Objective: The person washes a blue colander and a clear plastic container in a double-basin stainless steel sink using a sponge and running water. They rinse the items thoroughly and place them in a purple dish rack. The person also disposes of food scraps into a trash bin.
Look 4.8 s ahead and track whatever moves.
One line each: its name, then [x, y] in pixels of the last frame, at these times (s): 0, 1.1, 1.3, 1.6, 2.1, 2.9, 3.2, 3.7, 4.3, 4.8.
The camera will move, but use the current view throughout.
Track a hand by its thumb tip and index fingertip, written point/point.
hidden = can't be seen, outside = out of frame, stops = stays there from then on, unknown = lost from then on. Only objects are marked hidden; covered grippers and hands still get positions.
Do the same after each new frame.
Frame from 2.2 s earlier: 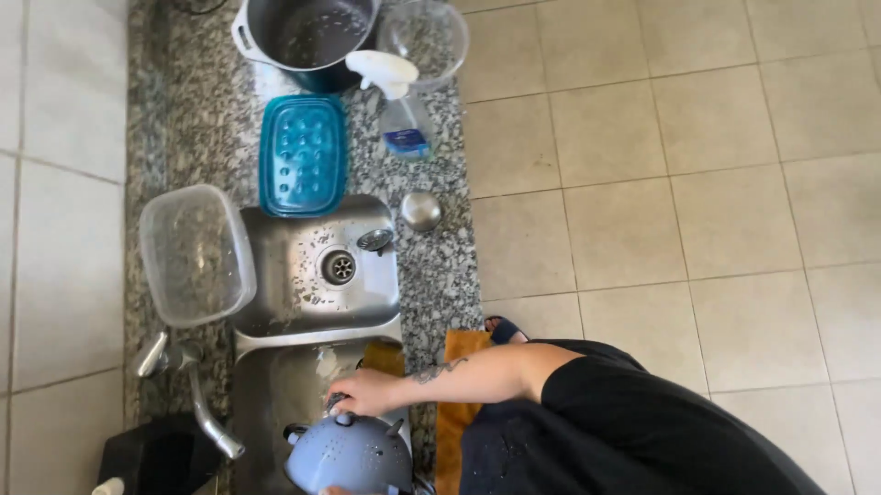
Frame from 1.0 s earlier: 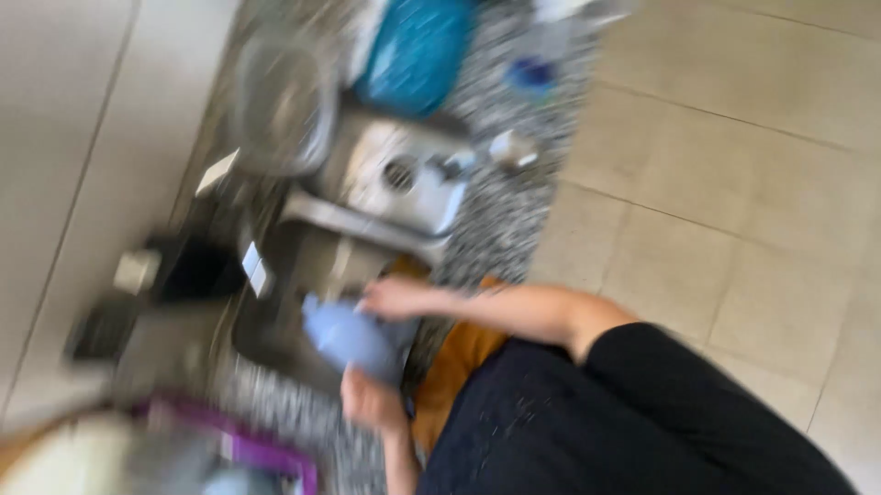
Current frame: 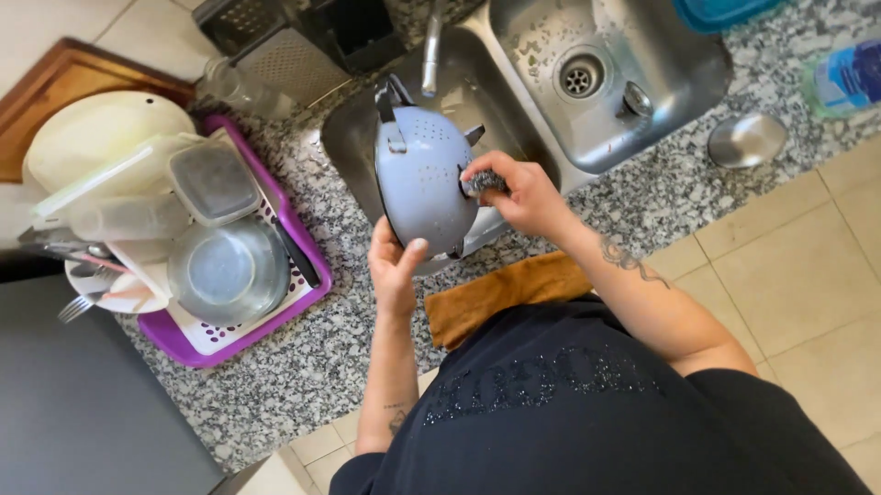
blue enamel colander: [424, 179] [429, 201] [429, 202] [428, 203] [433, 206] [438, 205] [440, 203] [438, 198] [427, 201] [429, 196]
steel wool scrubber: [482, 183] [470, 197] [474, 195] [479, 195] [469, 194] [479, 207] [484, 207] [484, 203] [493, 196] [467, 171]
left hand: [423, 235]/[402, 202] [456, 253]/[431, 224] [455, 255]/[435, 234] [450, 255]/[435, 244] [439, 231]/[423, 226] [446, 216]/[446, 222] [444, 217]/[443, 225] [441, 220]/[441, 229] [421, 205]/[423, 209] [423, 194]/[422, 192]
right hand: [473, 192]/[462, 175] [468, 201]/[460, 184] [470, 193]/[466, 185] [475, 191]/[473, 187] [466, 187]/[464, 183] [478, 208]/[475, 207] [482, 204]/[479, 202] [481, 205]/[480, 205] [484, 196]/[485, 191] [458, 170]/[461, 160]

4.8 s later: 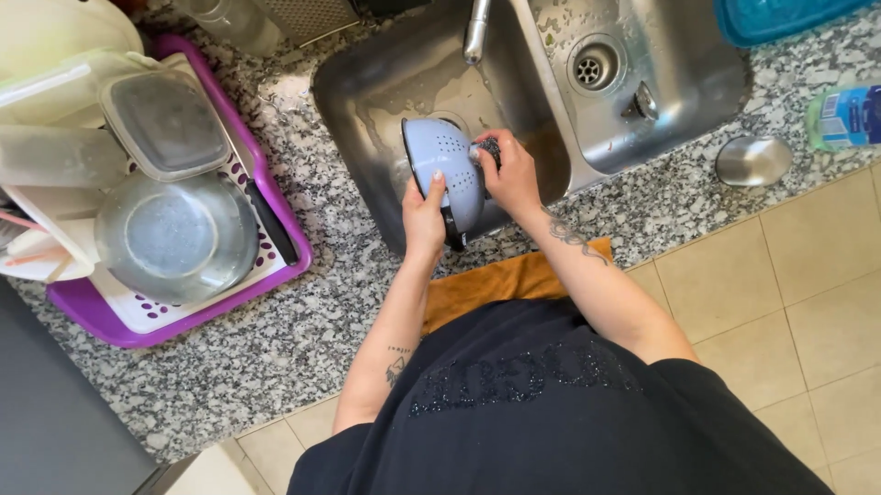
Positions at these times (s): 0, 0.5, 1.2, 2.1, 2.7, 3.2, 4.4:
blue enamel colander: [445, 175] [443, 173] [444, 175] [439, 170] [430, 176] [439, 155] [428, 181]
steel wool scrubber: [487, 151] [484, 140] [480, 149] [471, 145] [463, 141] [491, 137] [482, 135]
left hand: [441, 172]/[435, 169] [441, 170]/[439, 169] [437, 170]/[427, 164] [432, 177]/[423, 170] [422, 177]/[413, 174] [452, 196]/[446, 194] [421, 161]/[414, 175]
right hand: [477, 149]/[482, 139] [476, 134]/[482, 133] [464, 140]/[474, 137] [472, 143]/[471, 142] [453, 152]/[465, 124] [480, 147]/[487, 141] [472, 136]/[473, 113]

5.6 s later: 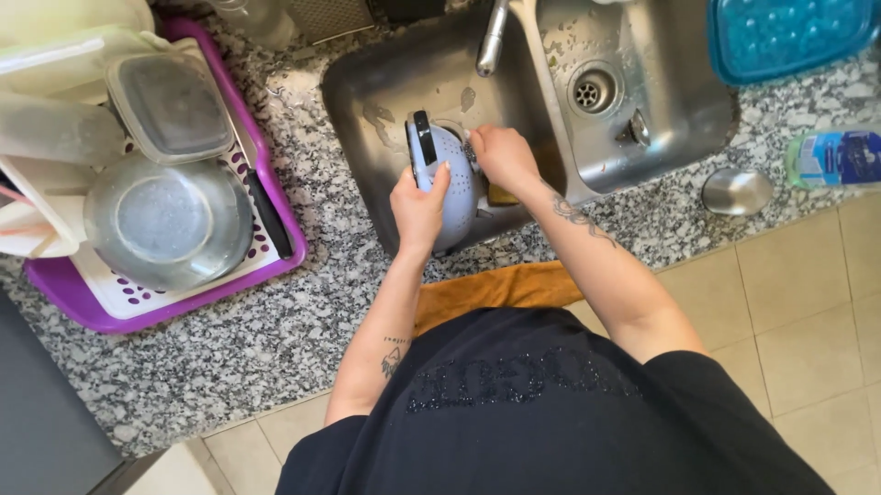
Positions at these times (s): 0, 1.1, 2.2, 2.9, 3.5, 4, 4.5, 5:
blue enamel colander: [443, 183] [430, 192] [415, 190] [418, 187] [430, 192] [441, 191] stops
steel wool scrubber: [471, 144] [470, 177] [453, 157] [465, 158] [465, 149] hidden hidden hidden
left hand: [447, 163]/[433, 188] [427, 164]/[416, 187] [408, 162]/[400, 181] [399, 167]/[388, 174] [423, 169]/[412, 188] [440, 171]/[428, 186] [444, 170]/[430, 189] [446, 172]/[430, 195]
right hand: [465, 137]/[477, 150] [471, 176]/[465, 166] [465, 171]/[444, 158] [476, 169]/[456, 159] [454, 155]/[453, 154] [474, 156]/[475, 160] [488, 157]/[484, 159] [507, 151]/[503, 155]

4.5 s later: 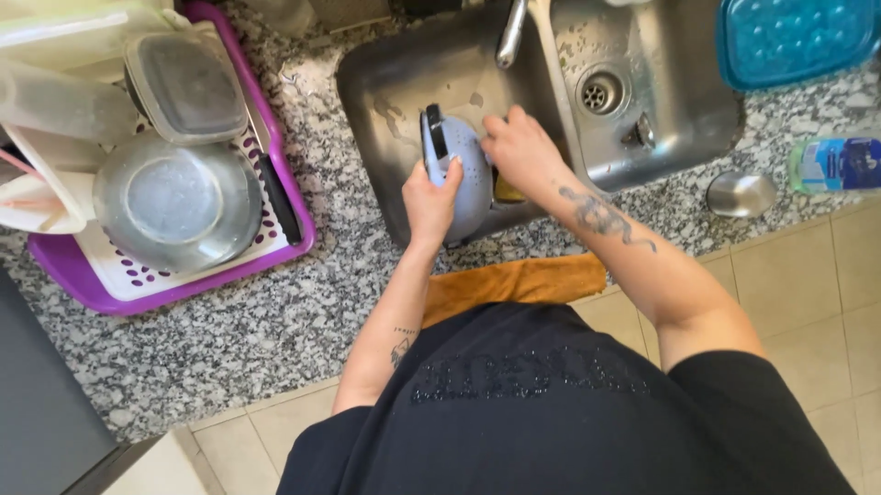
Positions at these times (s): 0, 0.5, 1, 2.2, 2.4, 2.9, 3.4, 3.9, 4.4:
blue enamel colander: [458, 176] [456, 178] [453, 183] [452, 189] [453, 178] [447, 178] [443, 182] [428, 183] [441, 148]
steel wool scrubber: hidden hidden [487, 160] [465, 132] [448, 136] [450, 132] [447, 167] [510, 174] [501, 165]
left hand: [455, 162]/[440, 181] [458, 164]/[441, 187] [455, 163]/[439, 185] [423, 159]/[429, 175] [420, 157]/[425, 175] [420, 154]/[426, 172] [421, 152]/[426, 172] [389, 171]/[401, 175] [377, 203]/[415, 167]
right hand: [497, 153]/[494, 154] [517, 147]/[513, 150] [508, 156]/[496, 150] [468, 126]/[459, 128] [458, 147]/[446, 150] [456, 134]/[446, 137] [460, 170]/[445, 170] [505, 177]/[505, 182] [481, 178]/[487, 169]

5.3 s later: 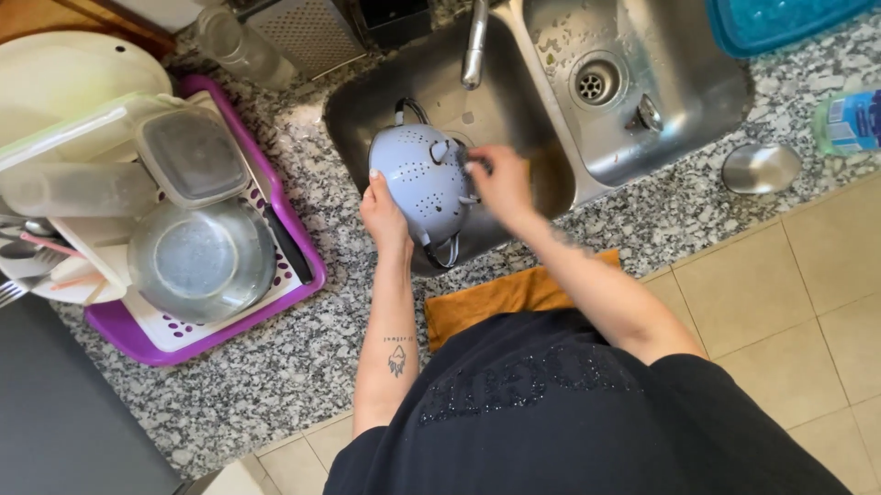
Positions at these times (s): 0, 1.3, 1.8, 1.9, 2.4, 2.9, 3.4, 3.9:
blue enamel colander: [418, 183] [462, 159] [476, 171] [470, 166] [465, 166] [487, 172] [493, 173] [478, 169]
steel wool scrubber: [474, 161] hidden [561, 120] [556, 108] [443, 208] [449, 141] [460, 130] [481, 137]
left hand: [376, 174]/[394, 183] [507, 221]/[503, 210] [440, 233]/[430, 199] [446, 233]/[422, 194] [449, 233]/[396, 187] [459, 237]/[407, 184] [462, 237]/[414, 180] [458, 240]/[407, 184]
right hand: [472, 169]/[470, 160] [506, 152]/[527, 132] [548, 116]/[549, 109] [554, 129]/[545, 103] [454, 192]/[448, 195] [462, 148]/[457, 157] [469, 151]/[463, 158] [483, 163]/[478, 168]

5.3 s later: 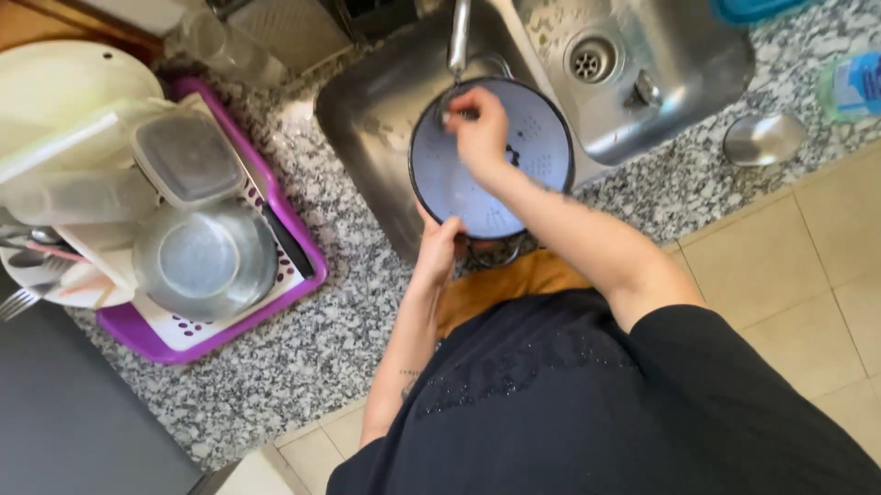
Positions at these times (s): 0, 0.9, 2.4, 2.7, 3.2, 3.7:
blue enamel colander: [491, 158] [441, 166] [498, 145] [481, 132] [422, 146] [430, 129]
steel wool scrubber: [457, 115] [478, 147] [495, 106] [478, 204] hidden hidden
left hand: [463, 230]/[419, 198] [410, 232]/[360, 163] [496, 227]/[417, 177] [471, 215]/[399, 178] [420, 214]/[369, 200] [427, 197]/[373, 181]
right hand: [441, 137]/[444, 142] [486, 150]/[490, 156] [510, 126]/[509, 135] [486, 207]/[484, 207] unknown

